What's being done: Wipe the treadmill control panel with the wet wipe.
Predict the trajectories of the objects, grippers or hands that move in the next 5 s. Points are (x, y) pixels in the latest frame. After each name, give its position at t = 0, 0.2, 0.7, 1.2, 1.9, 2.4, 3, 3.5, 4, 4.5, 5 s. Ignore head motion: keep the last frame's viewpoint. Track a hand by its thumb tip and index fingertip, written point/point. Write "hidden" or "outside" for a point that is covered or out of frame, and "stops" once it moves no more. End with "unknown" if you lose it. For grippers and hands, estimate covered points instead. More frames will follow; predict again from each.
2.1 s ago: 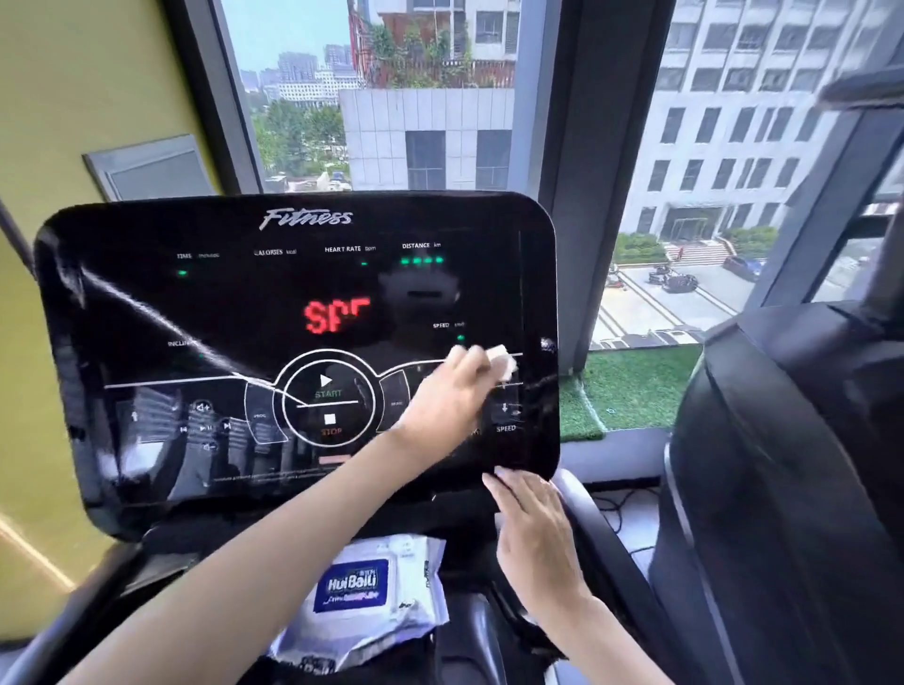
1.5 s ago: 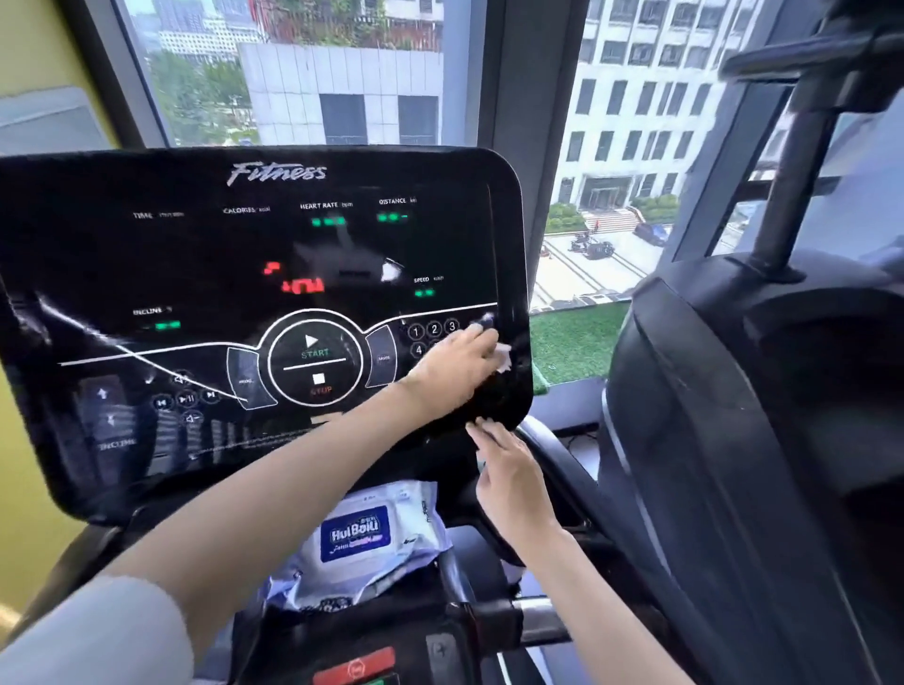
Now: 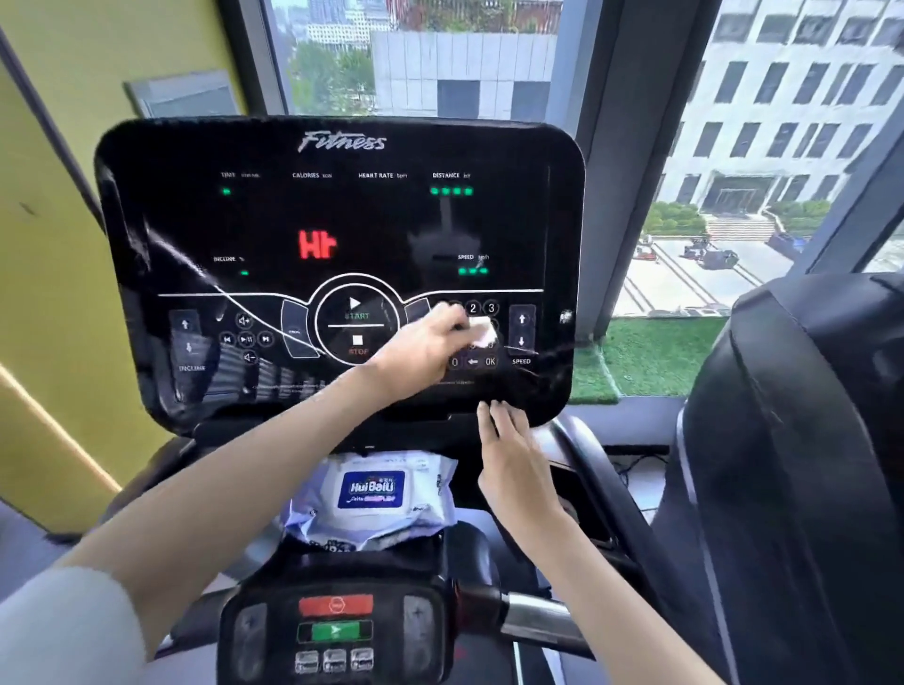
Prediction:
white wet wipe: (482, 332) (506, 361) (486, 369) (446, 367) (295, 356) (210, 347) (253, 353) (233, 314) (189, 289) (283, 312) (293, 319)
left hand: (431, 352)/(478, 331) (455, 378)/(508, 355) (448, 393)/(490, 367) (416, 392)/(451, 365) (290, 370)/(302, 346) (200, 357)/(211, 334) (210, 383)/(253, 355) (217, 354)/(244, 320) (186, 328)/(197, 293) (245, 342)/(287, 310) (246, 345)/(296, 320)
right hand: (501, 474)/(492, 419) (499, 468)/(492, 419) (503, 443)/(489, 420) (503, 457)/(491, 421) (434, 450)/(422, 407) (331, 460)/(318, 416) (318, 465)/(301, 434) (322, 474)/(304, 430) (327, 483)/(305, 431) (321, 482)/(302, 431) (336, 469)/(312, 421)

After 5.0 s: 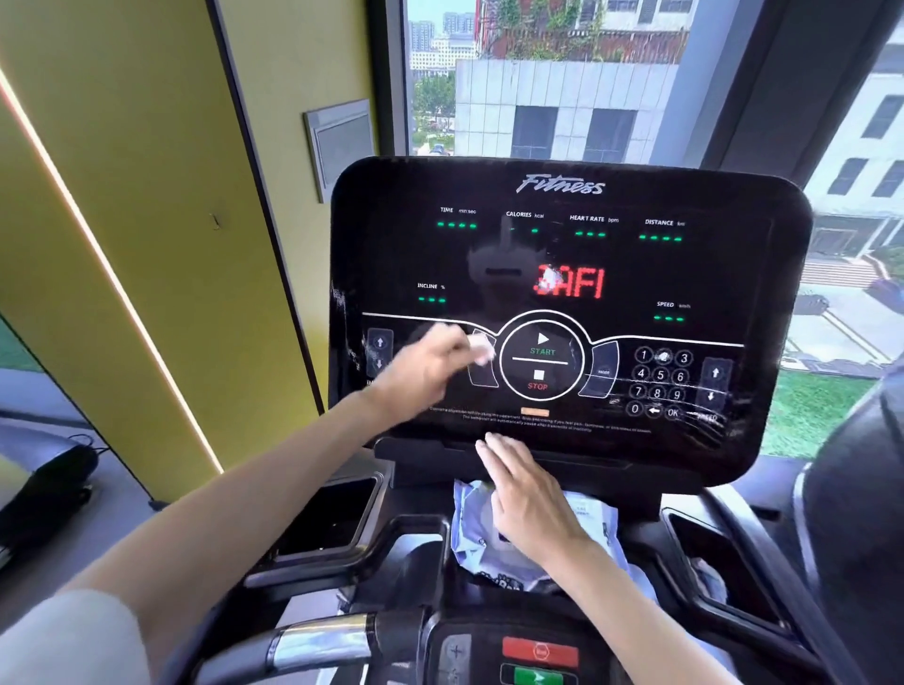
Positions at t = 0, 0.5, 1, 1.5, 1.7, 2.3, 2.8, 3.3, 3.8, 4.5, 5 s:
white wet wipe: (480, 347) (461, 310) (539, 397) (533, 332) (565, 380) (563, 305) (590, 374) (583, 296) (618, 413) (632, 368) (624, 425)
left hand: (431, 367)/(484, 349) (442, 345)/(471, 311) (485, 403)/(543, 391) (496, 362)/(534, 334) (509, 388)/(567, 377) (520, 344)/(566, 317) (528, 383)/(581, 375) (543, 333)/(584, 306) (562, 408)/(616, 411) (579, 388)/(629, 372) (567, 422)/(623, 416)
right hand: (506, 501)/(485, 449) (578, 507)/(565, 455) (577, 504)/(563, 453) (572, 512)/(561, 452) (572, 511)/(562, 453) (569, 511)/(563, 452) (567, 512)/(562, 453) (572, 514)/(562, 452) (640, 499)/(627, 467) (642, 523)/(629, 468) (646, 507)/(632, 452)

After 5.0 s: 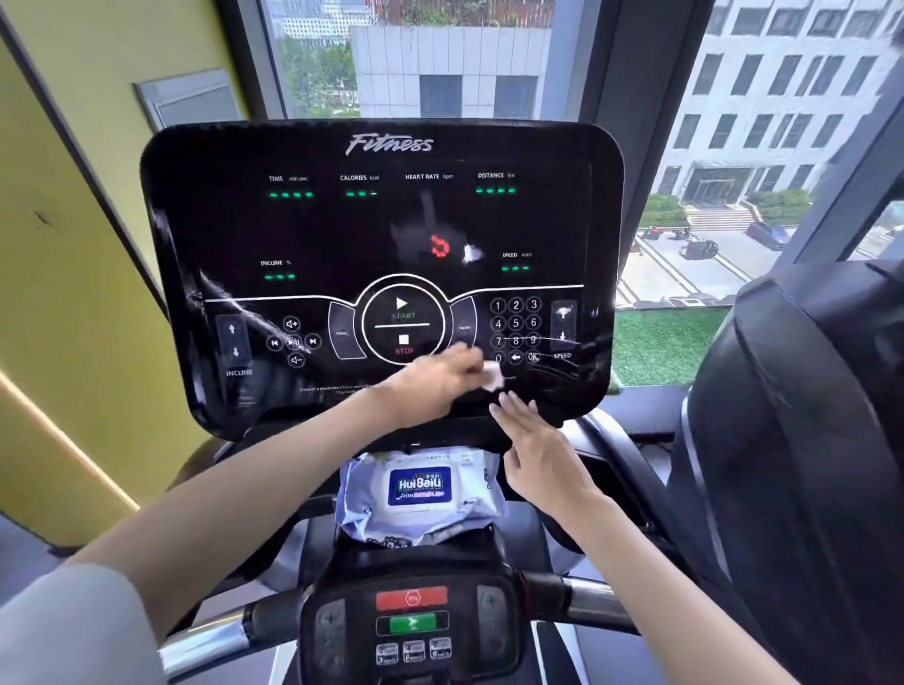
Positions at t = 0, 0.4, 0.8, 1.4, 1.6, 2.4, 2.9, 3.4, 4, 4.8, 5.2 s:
white wet wipe: (490, 376) (519, 366) (379, 378) (221, 320) (180, 253) (308, 231) (263, 167) (322, 175) (577, 210) (470, 313) (370, 325)
left hand: (439, 381)/(488, 367) (482, 392)/(516, 367) (346, 396)/(379, 373) (199, 339)/(222, 320) (174, 290)/(185, 262) (266, 264)/(308, 223) (263, 203)/(263, 149) (331, 213)/(317, 164) (543, 241)/(579, 212) (453, 319)/(467, 283) (388, 340)/(384, 320)
right hand: (515, 447)/(500, 400) (518, 446)/(506, 403) (436, 444)/(414, 416) (323, 419)/(291, 386) (324, 380)/(293, 333) (395, 315)/(367, 250) (460, 312)/(443, 245) (512, 320)/(499, 257) (579, 354)/(574, 294) (488, 303)/(479, 302) (379, 306)/(377, 313)

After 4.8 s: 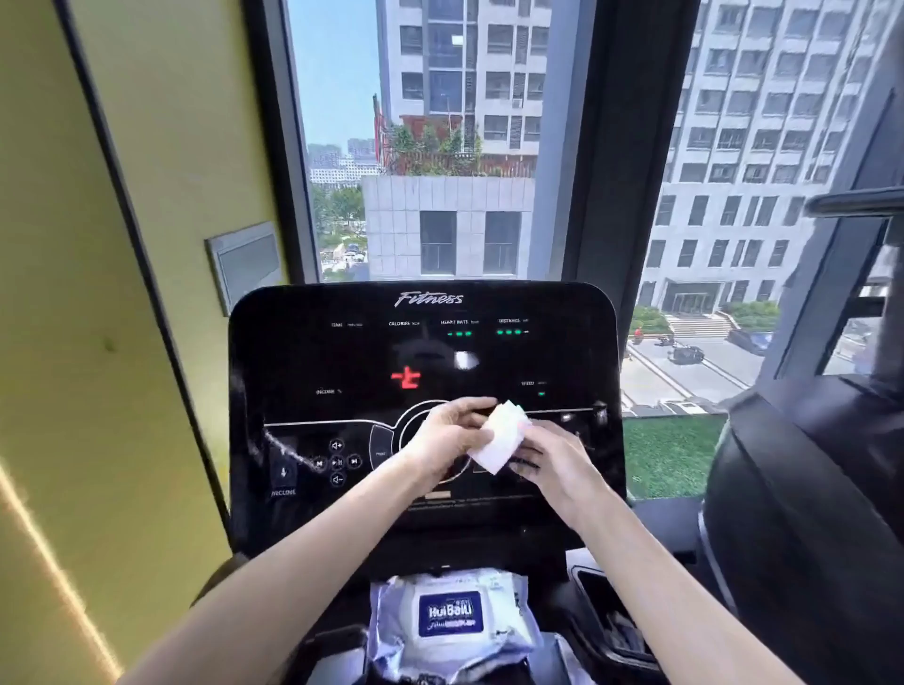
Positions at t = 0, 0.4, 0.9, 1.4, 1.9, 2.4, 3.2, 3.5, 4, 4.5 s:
white wet wipe: (500, 436) (414, 448) (290, 367) (518, 382) (559, 329) (565, 506) (274, 395) (347, 499) (341, 471) (364, 481)
left hand: (486, 442)/(496, 409) (430, 462)/(427, 444) (284, 391)/(286, 378) (497, 425)/(513, 388) (532, 352)/(553, 333) (527, 502)/(554, 514) (250, 418)/(275, 392) (309, 515)/(339, 501) (324, 489)/(337, 477) (373, 507)/(369, 488)
right hand: (516, 429)/(508, 427) (422, 431)/(421, 438) (452, 472)/(450, 448) (554, 508)/(549, 475) (592, 540)/(574, 526) (578, 569)/(564, 552) (408, 544)/(395, 533) (413, 552)/(399, 539) (418, 545)/(402, 537) (467, 528)/(449, 518)

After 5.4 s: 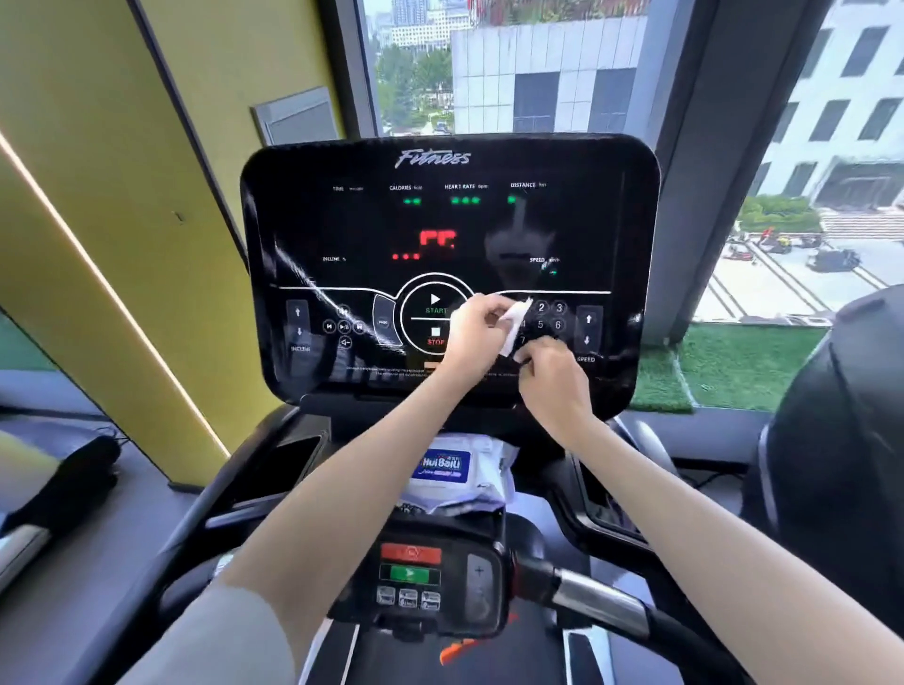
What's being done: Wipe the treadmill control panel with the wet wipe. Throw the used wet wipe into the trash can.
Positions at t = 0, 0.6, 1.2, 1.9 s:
white wet wipe: (514, 323) (528, 337) outside hidden
left hand: (500, 327)/(516, 316) (514, 345)/(519, 328) outside unknown
right hand: (536, 365)/(519, 359) (545, 355)/(546, 356) outside unknown

